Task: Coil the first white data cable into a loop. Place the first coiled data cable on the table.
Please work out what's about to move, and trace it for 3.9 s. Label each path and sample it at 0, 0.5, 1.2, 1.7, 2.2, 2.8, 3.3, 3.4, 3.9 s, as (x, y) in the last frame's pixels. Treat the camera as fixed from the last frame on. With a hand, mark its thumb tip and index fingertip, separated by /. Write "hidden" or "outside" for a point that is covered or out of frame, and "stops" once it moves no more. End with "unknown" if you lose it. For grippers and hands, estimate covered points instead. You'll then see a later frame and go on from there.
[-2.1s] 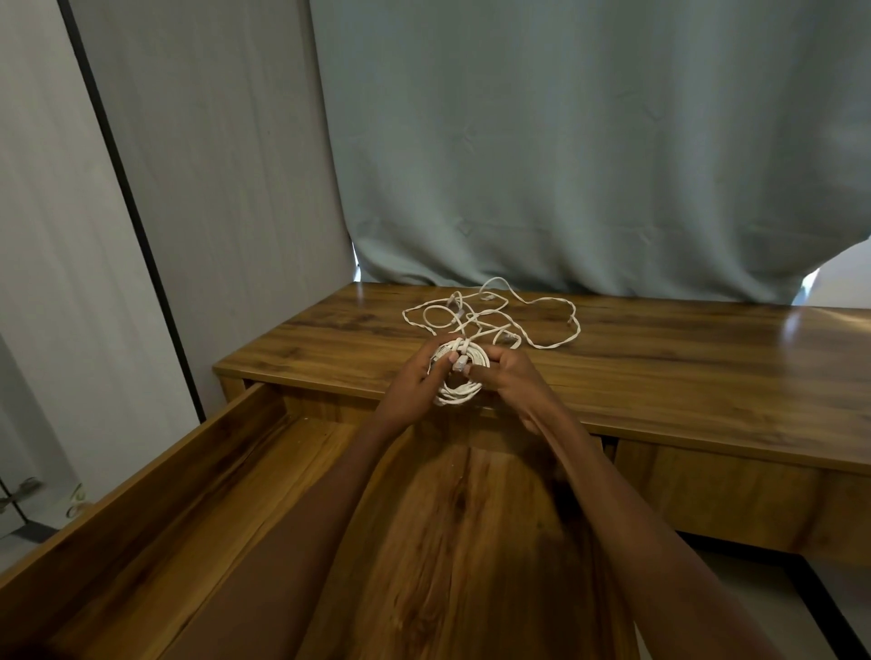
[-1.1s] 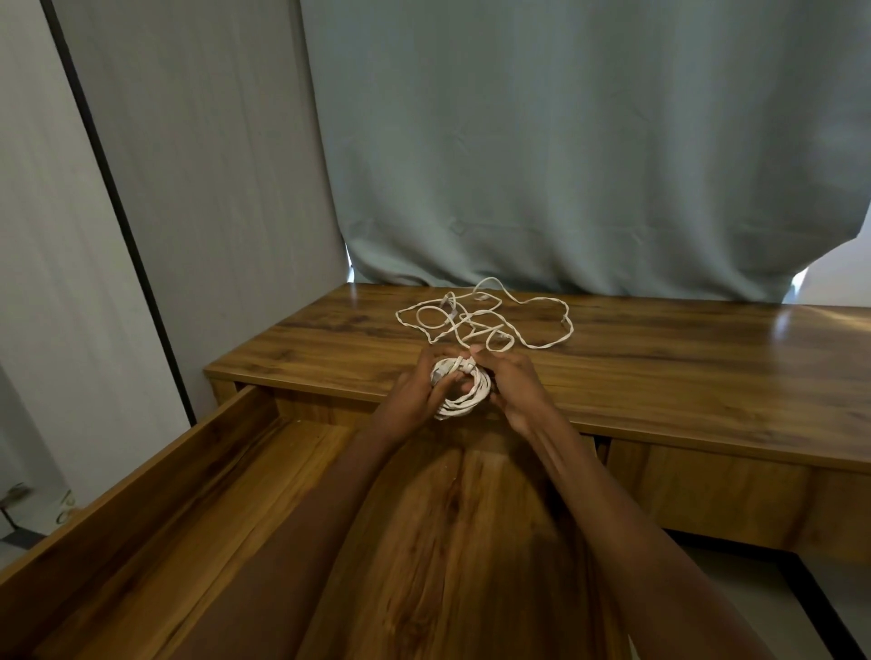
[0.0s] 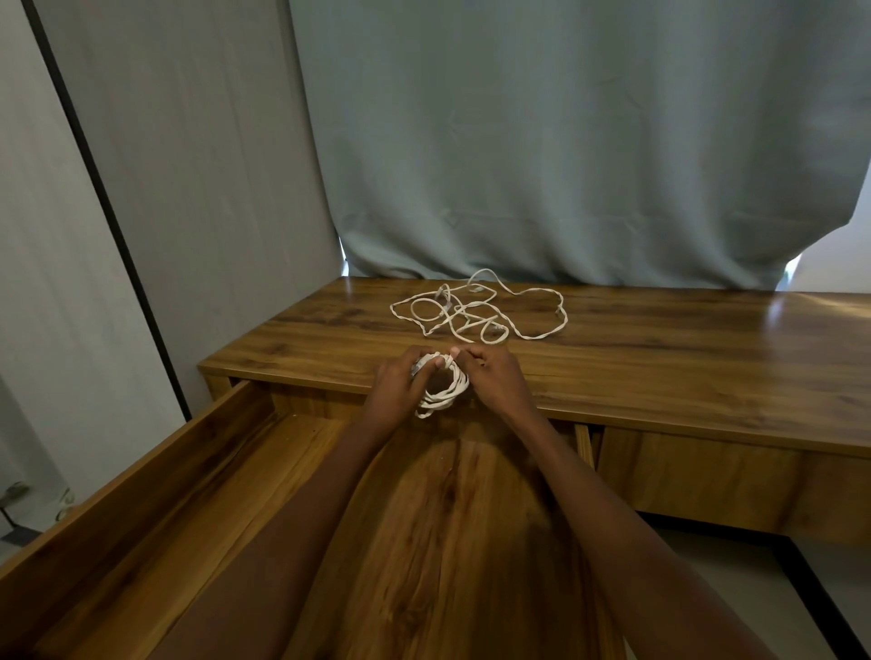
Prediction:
white data cable: (444, 384) (435, 381) (419, 372) (367, 366) (309, 348) (267, 338) (259, 334) stops
left hand: (437, 359)/(435, 357) (419, 345)/(431, 348) (401, 343)/(410, 338) (346, 346)/(347, 339) (290, 342)/(288, 338) (231, 323)/(240, 332) (217, 337)/(220, 331) (225, 336)/(229, 331) (301, 325)/(304, 320)
right hand: (458, 348)/(450, 347) (437, 360)/(432, 360) (425, 348)/(429, 325) (371, 340)/(371, 330) (297, 371)/(314, 332) (259, 347)/(283, 321) (243, 347)/(274, 314) (245, 351)/(274, 313) (345, 317)/(341, 312)

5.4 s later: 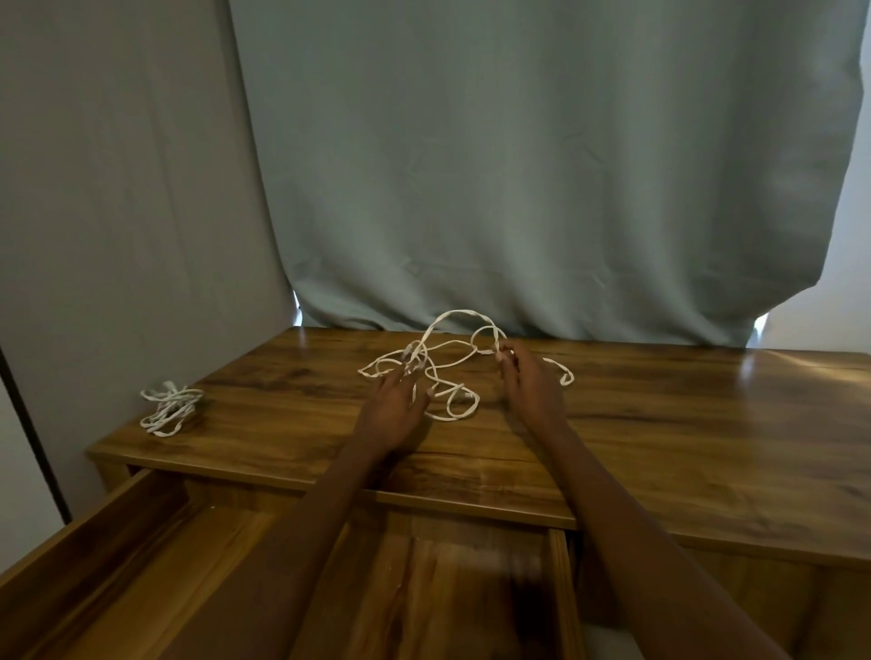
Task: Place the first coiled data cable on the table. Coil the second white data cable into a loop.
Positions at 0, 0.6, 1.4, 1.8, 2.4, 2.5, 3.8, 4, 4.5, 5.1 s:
twisted white data cable: (442, 361) (408, 356) (367, 400) (361, 375) (338, 390) (337, 388) (349, 382) (355, 382) (365, 389) (353, 389)
thin smooth white data cable: hidden hidden (446, 384) (454, 373) (457, 360) (458, 358) (457, 372) (456, 373) (461, 372) (478, 372)
left hand: (430, 392)/(425, 371) (354, 392)/(367, 394) (317, 403)/(323, 413) (369, 402)/(363, 396) (388, 422)/(395, 420) (390, 424)/(398, 421) (407, 412)/(406, 405) (431, 406)/(430, 406) (482, 379)/(476, 378) (456, 357)/(459, 354)
right hand: (503, 351)/(497, 347) (440, 393)/(426, 386) (472, 438)/(463, 444) (429, 412)/(417, 391) (387, 400)/(407, 386) (392, 398)/(410, 381) (457, 412)/(432, 395) (495, 390)/(478, 381) (498, 405)/(506, 390) (505, 401)/(499, 402)

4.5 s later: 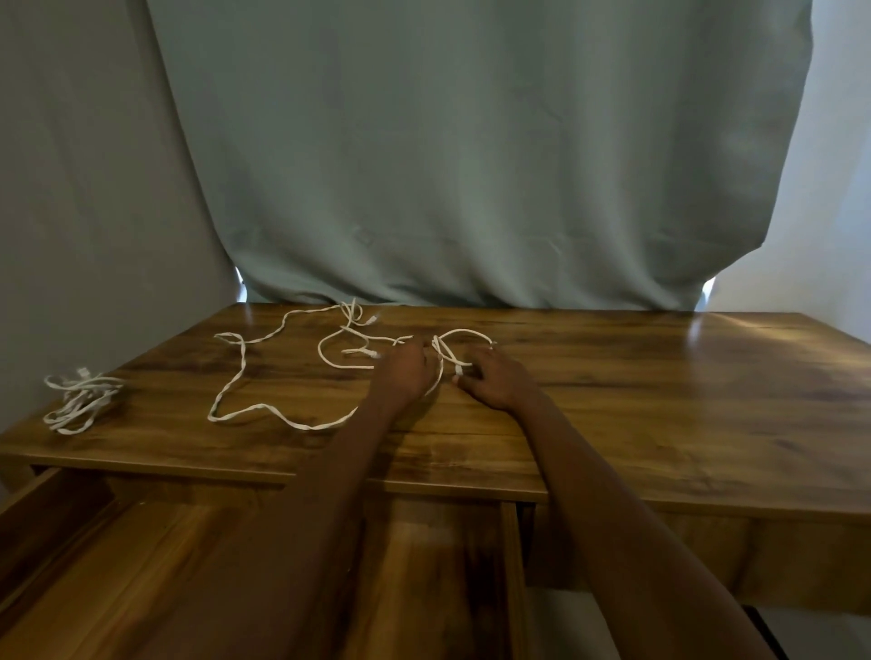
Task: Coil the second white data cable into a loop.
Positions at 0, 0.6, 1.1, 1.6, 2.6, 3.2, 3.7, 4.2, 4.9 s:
twisted white data cable: (313, 367) (303, 367) (292, 364) (287, 360) (189, 396) (159, 414) (234, 398) (227, 390) (298, 389)
thin smooth white data cable: (415, 346) (433, 345) (445, 333) stops
left hand: (435, 352)/(429, 351) (408, 330)/(411, 327) (387, 357)/(391, 350) (374, 366)/(383, 357) (260, 411)/(270, 435) (211, 477)/(210, 451) (229, 464)/(248, 475) (185, 394)/(173, 447) (144, 373)/(148, 379)
right hand: (454, 378)/(462, 362) (460, 374)/(455, 374) (469, 352)/(472, 357) (438, 355)/(429, 355) (312, 438)/(309, 411) (259, 435)/(224, 415) (300, 405)/(289, 384) (294, 414)/(302, 403) (270, 468)/(284, 456)

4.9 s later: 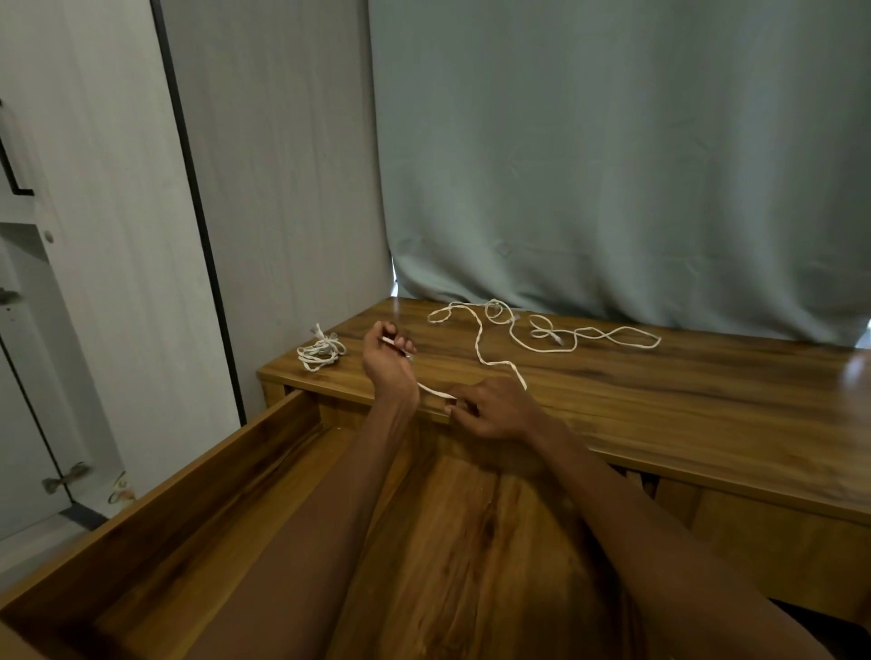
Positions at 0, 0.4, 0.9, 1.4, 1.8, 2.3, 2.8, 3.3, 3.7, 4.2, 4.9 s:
twisted white data cable: (476, 354) (469, 350) (450, 356) (434, 364) (440, 375) (443, 350) (440, 347) (424, 361) (410, 357) (440, 357) (388, 346)
left hand: (385, 328)/(392, 331) (430, 341)/(432, 384) (428, 337)/(406, 374) (347, 309)/(360, 317) (402, 345)/(401, 374) (441, 348)/(412, 378) (404, 320)/(393, 352) (363, 293)/(384, 312) (422, 335)/(404, 383) (451, 362)/(419, 384) (350, 303)/(362, 327)
right hand: (451, 406)/(455, 403) (478, 367)/(484, 370) (455, 368)/(459, 376) (460, 388)/(460, 391) (466, 374)/(471, 373) (453, 347)/(455, 361) (443, 378)/(449, 381) (457, 391)/(457, 396) (467, 362)/(456, 358) (456, 365)/(461, 359) (444, 370)/(437, 372)

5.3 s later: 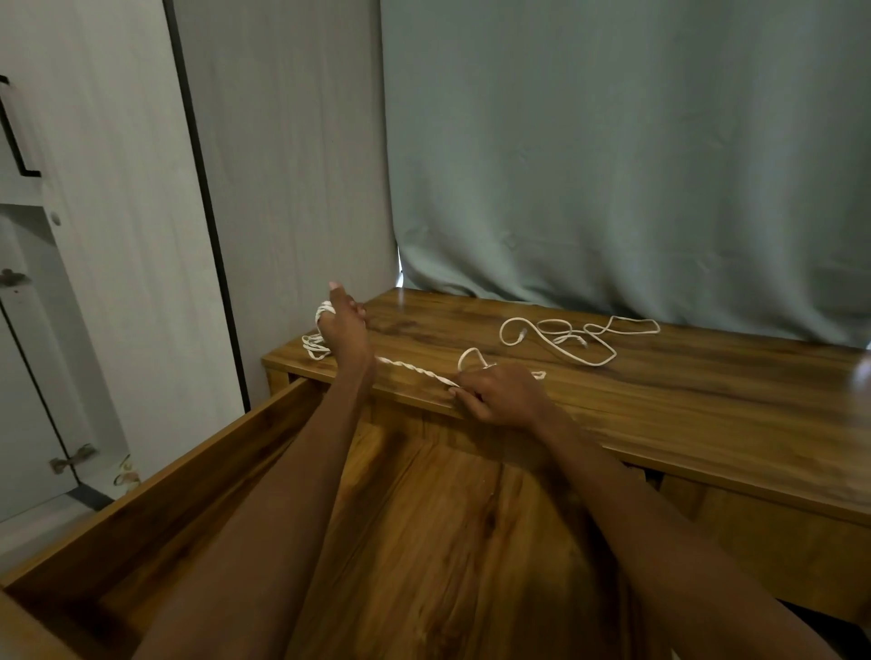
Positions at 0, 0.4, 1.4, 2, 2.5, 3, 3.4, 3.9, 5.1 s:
twisted white data cable: (395, 362) (447, 357) (368, 328) (436, 361) (441, 355) (408, 338) (389, 352) (445, 378) (444, 377)
left hand: (341, 287)/(362, 315) (440, 323)/(423, 388) (385, 296)/(389, 331) (453, 361)/(422, 382) (434, 305)/(410, 339) (393, 290)/(402, 306) (409, 344)/(414, 370) (464, 349)/(432, 406) (474, 406)/(456, 389)
right hand: (455, 384)/(458, 387) (482, 336)/(492, 338) (446, 399)/(443, 393) (466, 357)/(462, 352) (447, 361)/(441, 374) (440, 381)/(441, 388) (468, 351)/(455, 347) (487, 331)/(475, 329) (446, 372)/(448, 362)

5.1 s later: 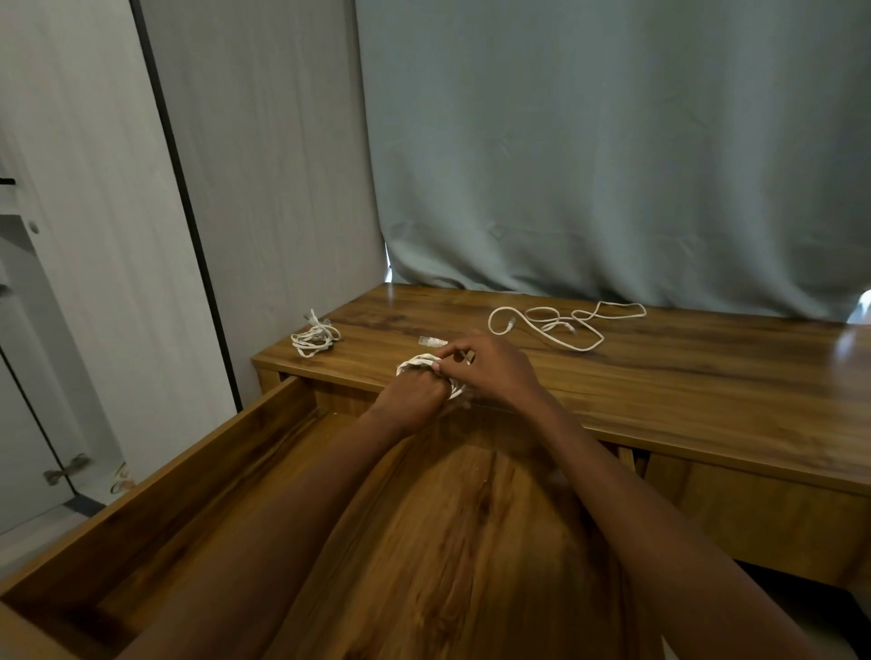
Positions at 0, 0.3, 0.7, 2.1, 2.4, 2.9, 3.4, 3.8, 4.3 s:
twisted white data cable: (433, 367) (435, 371) (450, 370) (433, 377) (438, 377) (448, 385) (468, 388) (469, 380) (456, 388)
left hand: (463, 395)/(445, 379) (456, 405)/(440, 384) (463, 380)/(446, 370) (426, 327)/(417, 346) (428, 323)/(421, 359) (441, 332)/(441, 375) (475, 368)/(463, 359) (465, 367)/(464, 361) (458, 368)/(455, 370)
right hand: (434, 362)/(436, 353) (443, 365)/(441, 364) (453, 352)/(453, 373) (447, 362)/(433, 358) (434, 366)/(433, 357) (460, 338)/(458, 350) (476, 342)/(474, 349) (480, 332)/(472, 338) (462, 376)/(445, 338)

